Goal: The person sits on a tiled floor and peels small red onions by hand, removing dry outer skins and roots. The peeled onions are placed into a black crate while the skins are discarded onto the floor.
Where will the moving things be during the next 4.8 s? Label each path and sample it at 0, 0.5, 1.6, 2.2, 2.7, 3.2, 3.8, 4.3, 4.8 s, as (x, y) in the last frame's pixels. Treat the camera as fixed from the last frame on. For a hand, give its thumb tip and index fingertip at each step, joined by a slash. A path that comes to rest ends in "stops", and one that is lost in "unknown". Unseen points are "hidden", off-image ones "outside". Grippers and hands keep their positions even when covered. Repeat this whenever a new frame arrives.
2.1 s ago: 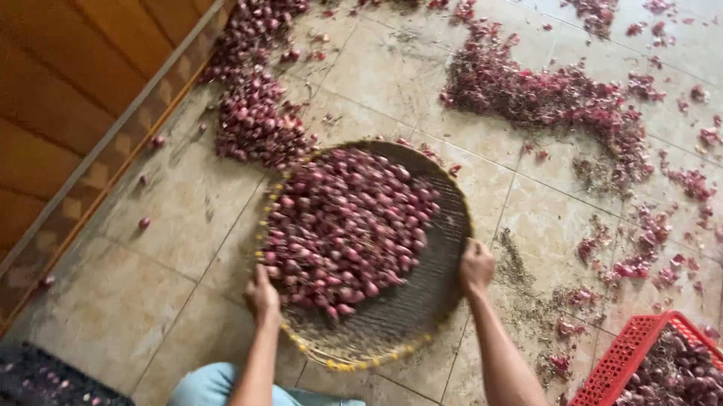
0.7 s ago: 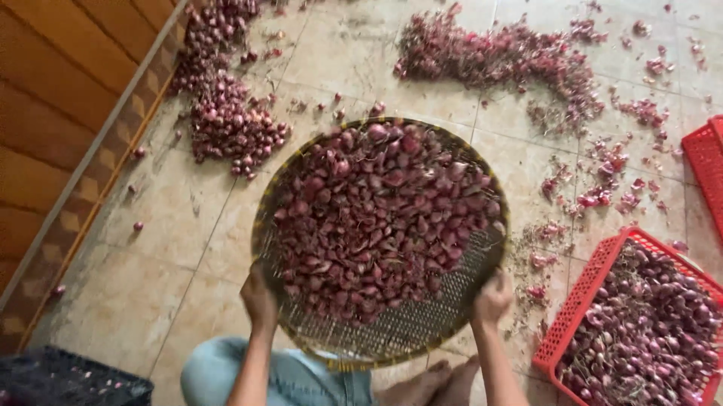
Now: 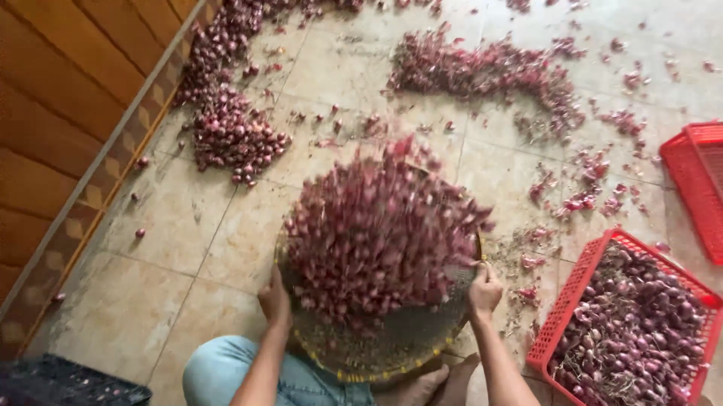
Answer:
round woven sieve tray with yellow-trimmed rim: (380, 271) (383, 237) (388, 238) (389, 231) (387, 252) (382, 264) (378, 257) (383, 226) (383, 226)
left hand: (275, 265)/(277, 275) (260, 262)/(278, 274) (260, 263)/(273, 268) (256, 261)/(267, 262) (268, 259)/(277, 277) (275, 264)/(276, 273) (274, 269)/(277, 274) (324, 292)/(340, 286) (368, 280)/(362, 255)
right hand: (482, 263)/(482, 259) (497, 270)/(495, 260) (503, 269)/(500, 258) (505, 264)/(500, 259) (488, 261)/(490, 253) (480, 267)/(480, 266) (479, 271)/(480, 271) (465, 272)/(461, 274) (406, 290)/(408, 276)

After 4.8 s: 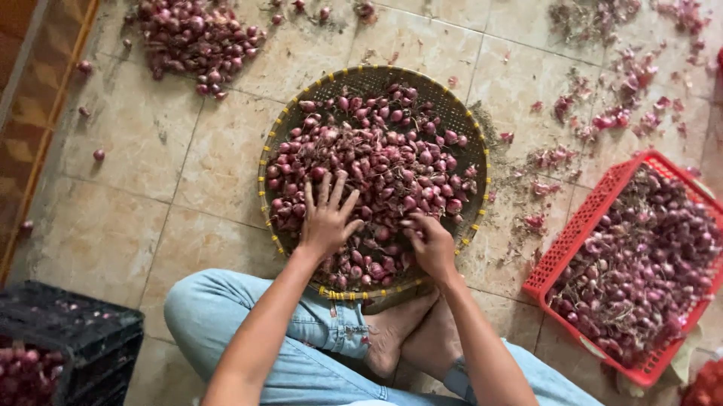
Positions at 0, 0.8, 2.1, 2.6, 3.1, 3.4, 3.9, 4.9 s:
handful of small red onions: hidden (363, 263) (366, 262) (378, 262) (380, 269) (382, 260) (348, 250) (386, 249)
left hand: (365, 220)/(358, 192) (366, 251)/(370, 246) (367, 247)/(364, 239) (381, 253)/(383, 250) (377, 254)/(381, 260) (375, 247)/(373, 235) (355, 243)/(350, 233) (388, 244)/(388, 242)
right hand: (406, 230)/(408, 215) (364, 261)/(374, 269) (416, 246)/(411, 248) (382, 263)/(380, 249) (375, 269)/(378, 262) (392, 258)/(388, 255) (436, 253)/(430, 233) (398, 247)/(396, 242)

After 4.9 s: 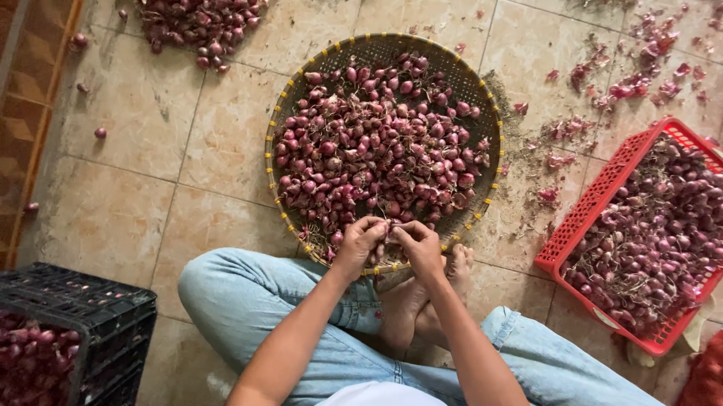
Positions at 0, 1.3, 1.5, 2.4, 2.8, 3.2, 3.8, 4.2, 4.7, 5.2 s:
handful of small red onions: (384, 232) (371, 242) (373, 241) (368, 248) (365, 249) (360, 247) outside hidden hidden hidden
handful of small red onions: hidden hidden hidden hidden hidden hidden hidden (335, 221) (342, 238) (342, 251)
left hand: (385, 227)/(386, 225) (367, 219)/(381, 222) (371, 219)/(380, 220) (367, 228)/(374, 229) (358, 225)/(367, 230) (370, 235)/(367, 226) outside (211, 284)/(196, 270) (350, 233)/(349, 228) (355, 240)/(357, 225)
right hand: (395, 230)/(394, 225) (505, 212)/(483, 212) (435, 217)/(430, 212) (398, 235)/(399, 213) (368, 247)/(369, 236) (367, 247)/(365, 250) (291, 201)/(296, 205) (334, 232)/(335, 216) (349, 235)/(348, 233) (421, 206)/(427, 191)

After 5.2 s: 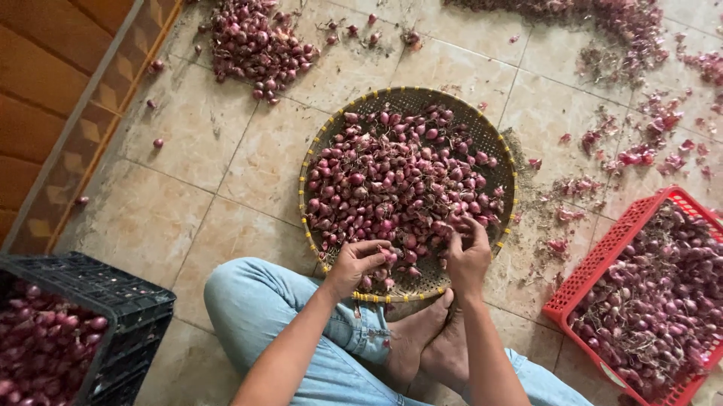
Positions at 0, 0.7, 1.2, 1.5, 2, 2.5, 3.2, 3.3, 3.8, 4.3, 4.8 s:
handful of small red onions: (374, 264) (384, 260) (380, 257) (380, 258) (350, 248) (350, 268) (387, 265) (389, 266) (382, 267) (387, 275) (379, 269)
left hand: (388, 255)/(391, 243) (388, 251)/(389, 240) (384, 247)/(383, 239) (388, 250)/(381, 243) (362, 238)/(366, 231) (366, 271)/(357, 262) (402, 263)/(394, 258) (406, 268)/(398, 261) (384, 252)/(389, 252) (392, 251)/(396, 267) (380, 247)/(385, 252)
right hand: (452, 233)/(459, 219) (386, 260)/(388, 250) (399, 252)/(397, 240) (385, 254)/(386, 259) (387, 273)/(387, 264) (435, 243)/(431, 242) (405, 247)/(405, 238) (406, 251)/(407, 240) (381, 266)/(388, 251) (425, 248)/(416, 257) (376, 266)/(377, 264)

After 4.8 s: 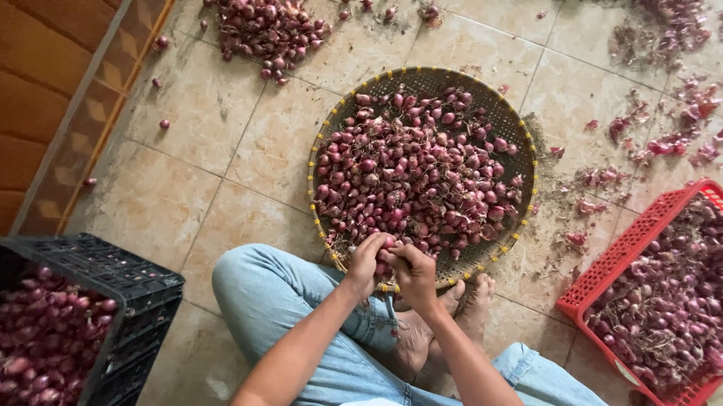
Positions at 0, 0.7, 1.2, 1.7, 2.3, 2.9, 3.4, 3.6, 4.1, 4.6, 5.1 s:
handful of small red onions: (385, 256) (394, 254) (356, 244) (369, 253) (394, 249) (389, 249) (390, 251) (386, 251) (377, 247) (359, 241) (390, 262)
left hand: (386, 234)/(392, 239) (412, 253)/(406, 242) (373, 233)/(369, 230) (384, 257)/(382, 250) (411, 252)/(407, 236) (399, 240)/(402, 235) (401, 239)/(402, 236) (396, 237)/(395, 241) (379, 228)/(377, 238) (365, 216)/(365, 228) (408, 252)/(406, 246)
right hand: (382, 253)/(382, 252) (408, 240)/(405, 247) (512, 222)/(506, 225) (413, 249)/(424, 238) (405, 241)/(403, 239) (395, 242)/(392, 242) (401, 238)/(391, 249) (397, 244)/(392, 243) (399, 245)/(397, 238) (421, 233)/(406, 235) (406, 240)/(403, 249)

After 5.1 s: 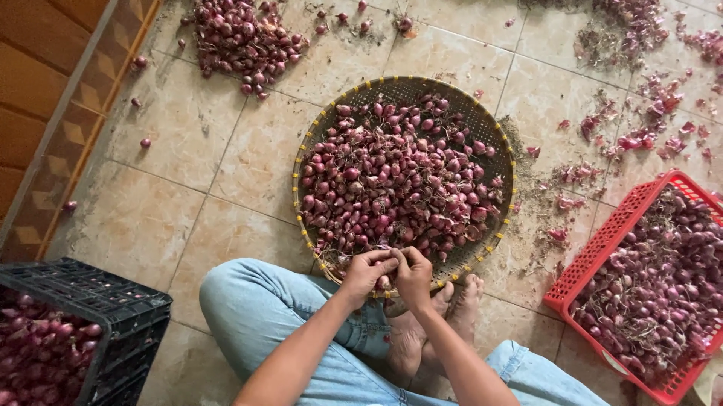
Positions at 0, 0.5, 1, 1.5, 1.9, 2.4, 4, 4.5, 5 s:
handful of small red onions: (382, 271) (367, 260) (373, 261) (383, 257) (388, 260) (377, 259) hidden hidden hidden
small red onion: hidden hidden hidden hidden hidden hidden (468, 227) (456, 229) (405, 241)
left hand: (399, 259)/(397, 253) (373, 242)/(376, 237) (387, 248)/(386, 239) (395, 249)/(391, 238) (396, 250)/(395, 241) (396, 262)/(390, 246) unknown
right hand: (397, 247)/(394, 257) (418, 233)/(429, 240) (407, 243)/(407, 239) (400, 243)/(393, 240) (406, 243)/(401, 250) (397, 245)/(393, 238) (455, 231)/(465, 222) (448, 235)/(455, 225) (411, 247)/(408, 230)

